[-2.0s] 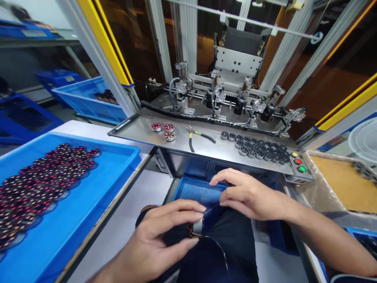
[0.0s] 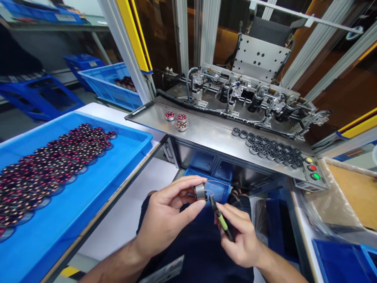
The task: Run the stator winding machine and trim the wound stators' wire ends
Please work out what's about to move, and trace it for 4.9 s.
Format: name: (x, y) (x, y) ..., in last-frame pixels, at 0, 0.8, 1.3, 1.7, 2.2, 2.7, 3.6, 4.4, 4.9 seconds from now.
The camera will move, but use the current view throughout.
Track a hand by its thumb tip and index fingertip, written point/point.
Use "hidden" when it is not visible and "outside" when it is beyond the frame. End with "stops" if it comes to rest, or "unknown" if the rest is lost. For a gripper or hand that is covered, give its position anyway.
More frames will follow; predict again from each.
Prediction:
wound stator with copper coils: (200, 192) (199, 196) (202, 199) (201, 195) (201, 194) (203, 195) (194, 193) (84, 169) (114, 138)
wire cutters with green and black handles: (221, 219) (217, 220) (219, 214) (222, 204) (234, 213) (229, 224) (227, 209) (206, 127) (203, 126)
left hand: (203, 201)/(204, 182) (196, 202)/(203, 194) (198, 204)/(205, 195) (197, 203)/(204, 192) (196, 200)/(204, 189) (194, 202)/(202, 191) (193, 204)/(185, 173) (97, 170)/(88, 157) (122, 135)/(117, 130)
right hand: (224, 235)/(214, 205) (222, 238)/(211, 205) (221, 235)/(213, 197) (224, 222)/(214, 195) (235, 241)/(226, 208) (236, 267)/(222, 214) (230, 230)/(220, 201) (207, 130)/(212, 127) (210, 126)/(213, 124)

